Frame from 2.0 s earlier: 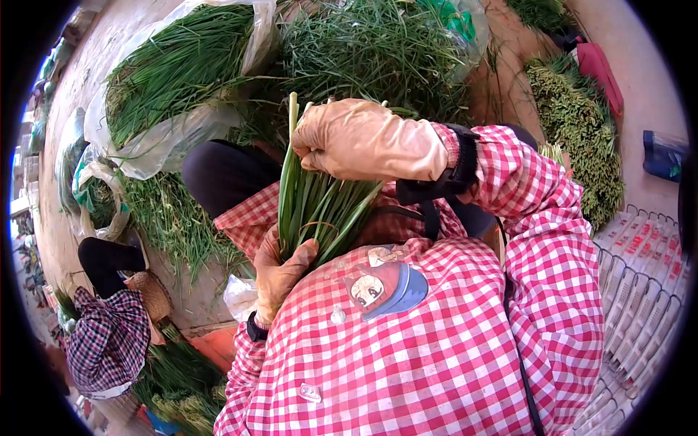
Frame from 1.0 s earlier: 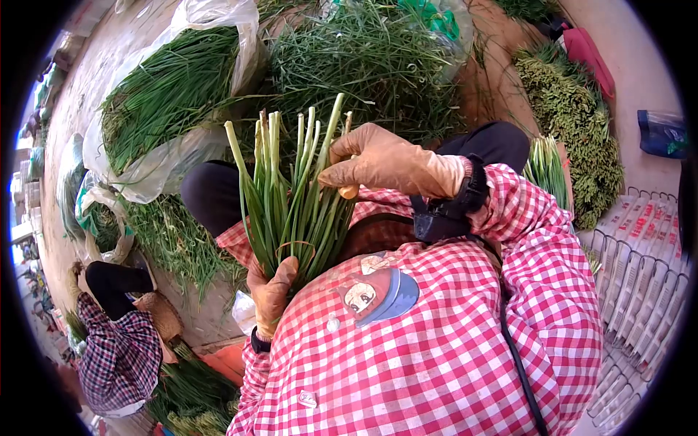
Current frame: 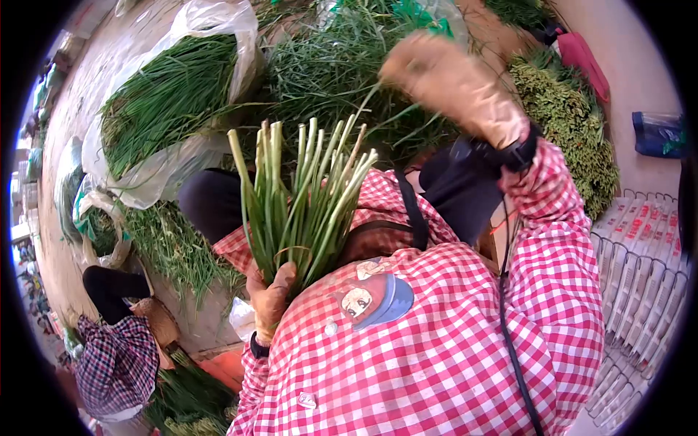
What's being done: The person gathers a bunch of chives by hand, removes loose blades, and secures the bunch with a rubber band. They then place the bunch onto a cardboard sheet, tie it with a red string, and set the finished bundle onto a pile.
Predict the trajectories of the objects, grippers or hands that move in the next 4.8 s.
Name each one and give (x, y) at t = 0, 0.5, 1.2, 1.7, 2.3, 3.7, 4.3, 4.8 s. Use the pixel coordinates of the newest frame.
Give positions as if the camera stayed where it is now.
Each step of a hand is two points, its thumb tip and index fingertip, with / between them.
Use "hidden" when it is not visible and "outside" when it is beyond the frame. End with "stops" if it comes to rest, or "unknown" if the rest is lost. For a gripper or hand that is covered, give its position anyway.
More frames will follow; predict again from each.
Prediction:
bunch of green chives: (297, 213) (288, 224) (307, 220) (307, 216) (314, 218) (294, 215) (289, 219) (288, 219)
thin rubber band: (292, 249) (300, 251) (297, 263) (289, 255) (292, 257) hidden hidden hidden
left hand: (287, 265)/(278, 246) (288, 265)/(279, 248) (285, 277)/(288, 256) (280, 271)/(288, 255) (282, 271)/(294, 254) (244, 253)/(271, 233) (255, 252)/(275, 235) (285, 277)/(276, 257)
right hand: (389, 71)/(389, 64) (289, 205)/(292, 187) (300, 156)/(282, 148) (335, 62)/(322, 49) (340, 24)/(326, 10) (330, 148)/(330, 136) (334, 100)/(330, 93) (295, 177)/(286, 154)

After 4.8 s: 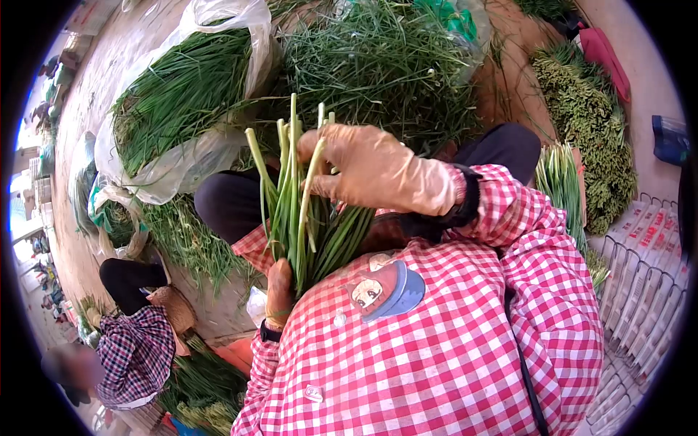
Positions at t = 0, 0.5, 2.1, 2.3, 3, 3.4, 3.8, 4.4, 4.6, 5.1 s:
bunch of green chives: (305, 220) (305, 228) (298, 230) (288, 240) (253, 238) (262, 234) (251, 244) (256, 231) (253, 240) (257, 249)
left hand: (301, 273)/(293, 253) (274, 261)/(292, 247) (285, 279)/(279, 263) (258, 273)/(269, 259) (268, 287)/(292, 273) (285, 277)/(289, 257) (245, 263)/(291, 250) (290, 280)/(288, 257) (289, 282)/(284, 257) (293, 291)/(284, 264)
right hand: (313, 186)/(302, 161) (315, 166)/(301, 157) (342, 179)/(332, 175) (324, 185)/(307, 188) outside/(502, 15) (292, 173)/(303, 173) (537, 0)/(496, 12) (263, 206)/(266, 163) (274, 169)/(281, 161) (256, 191)/(271, 179)

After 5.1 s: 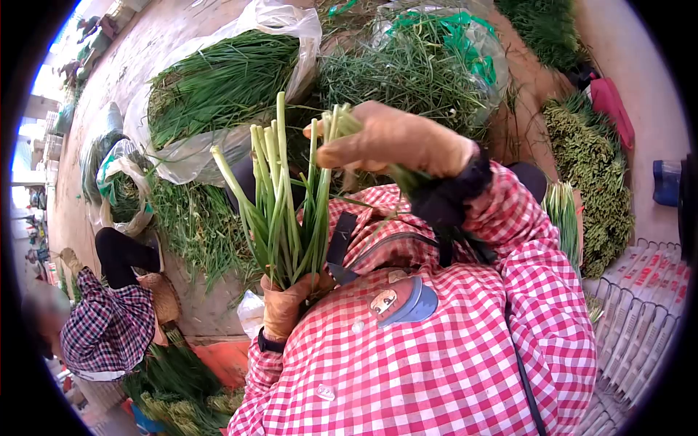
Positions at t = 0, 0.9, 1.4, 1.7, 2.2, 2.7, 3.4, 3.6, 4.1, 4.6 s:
bunch of green chives: (289, 223) (276, 207) (370, 153) (491, 89) (451, 62) (411, 165) (341, 119) (266, 72) (265, 39) outside
left hand: (309, 279)/(304, 252) (306, 260)/(302, 217) (366, 213)/(370, 212) (353, 134)/(352, 96) outside (431, 122)/(427, 71) (276, 5)/outside (123, 14)/outside (132, 23)/(150, 10) outside
right hand: (315, 157)/(322, 158) (435, 46)/(414, 43) (361, 114)/(339, 84) (501, 1)/(479, 1) outside (368, 53)/(381, 39) outside (383, 115)/(386, 83) (486, 72)/(493, 58) (430, 105)/(441, 83)

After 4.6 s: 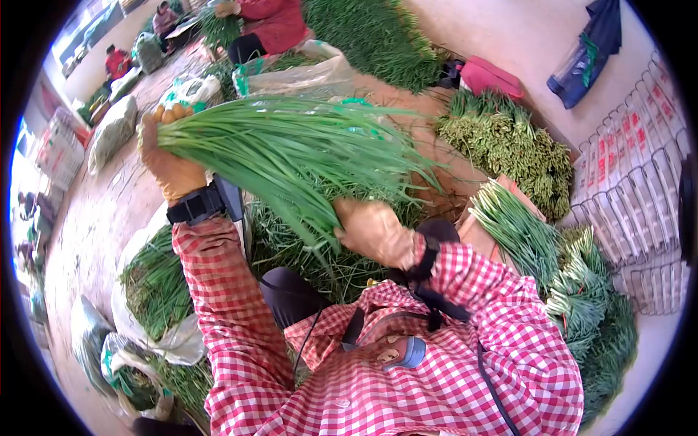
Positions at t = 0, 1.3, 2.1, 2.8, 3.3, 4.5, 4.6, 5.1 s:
bunch of green chives: (286, 147) (375, 167) (414, 212) (410, 217) (590, 205) (538, 210) (534, 217) (536, 222)
left hand: (145, 117)/(162, 113) (220, 118)/(231, 113) (486, 241)/(493, 237) (467, 298)/(466, 293) (588, 185)/(589, 175) (362, 179)/(346, 165) (358, 162)/(344, 170) (533, 194)/(535, 191)
right hand: (341, 229)/(340, 208) (321, 237)/(327, 231) (506, 240)/(491, 235) (470, 250)/(471, 244) (524, 247)/(568, 185) (541, 224)/(548, 198) (532, 229)/(540, 196) (517, 235)/(529, 206)

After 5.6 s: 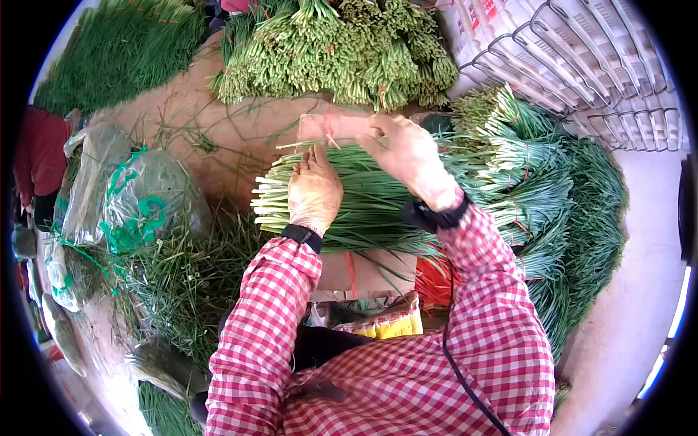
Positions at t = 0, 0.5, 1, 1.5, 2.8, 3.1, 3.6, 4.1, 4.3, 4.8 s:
bunch of green chives: (365, 196) (367, 195) (374, 196) (356, 209) (345, 213) (345, 213) (345, 213) (374, 194) (376, 194) (368, 197)
red string: (351, 270) (351, 270) (351, 270) (351, 270) (350, 270) (349, 263) (337, 270) (329, 200) (314, 182) (318, 178)
left hand: (326, 169)/(315, 145) (328, 159)/(317, 129) (333, 158)/(320, 154) (332, 172)/(330, 176) (348, 278)/(347, 269) (345, 276)/(343, 270) (329, 286)/(331, 267) (324, 212)/(334, 217) (315, 193)/(325, 199) (311, 179)/(325, 188)
right hand: (355, 153)/(371, 131) (380, 121)/(380, 122) (418, 320)/(411, 302) (328, 135)/(338, 129) (294, 135)/(297, 144) (295, 134)/(297, 142) (298, 139)/(298, 139) (306, 173)/(306, 166) (313, 179)/(313, 173) (320, 175)/(319, 168)

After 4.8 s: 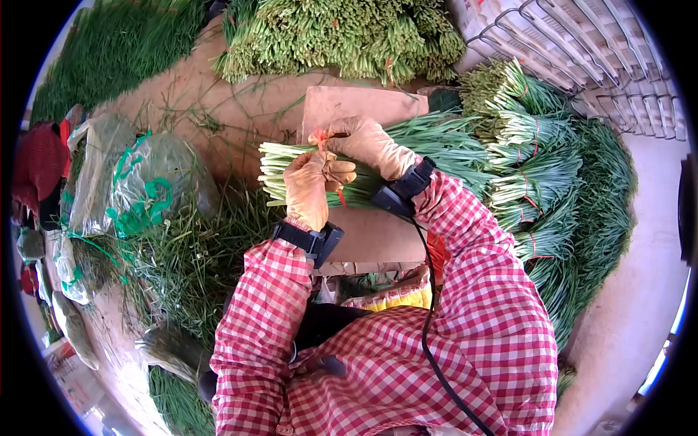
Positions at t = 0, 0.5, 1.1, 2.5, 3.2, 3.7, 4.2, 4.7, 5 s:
bunch of green chives: (376, 166) (378, 167) (374, 165) (374, 142) (438, 124) (452, 134) (381, 174) stops
red string: (325, 147) (323, 150) (336, 178) (340, 174) hidden hidden (330, 201) (344, 216) (314, 172)
left hand: (318, 147)/(332, 156) (320, 150)/(333, 156) (336, 219)/(306, 131) (329, 136)/(320, 147) (334, 141)/(343, 135) (318, 150)/(337, 144) (304, 143)/(334, 131) (339, 210)/(326, 165) (338, 219)/(312, 178)
right hand: (327, 144)/(325, 138) (327, 154)/(323, 147) (326, 143)/(326, 146) (329, 195)/(329, 186) (370, 219)/(357, 184) (369, 213)/(345, 213) (332, 238)/(333, 249) (321, 143)/(312, 165) (318, 200)/(319, 213)

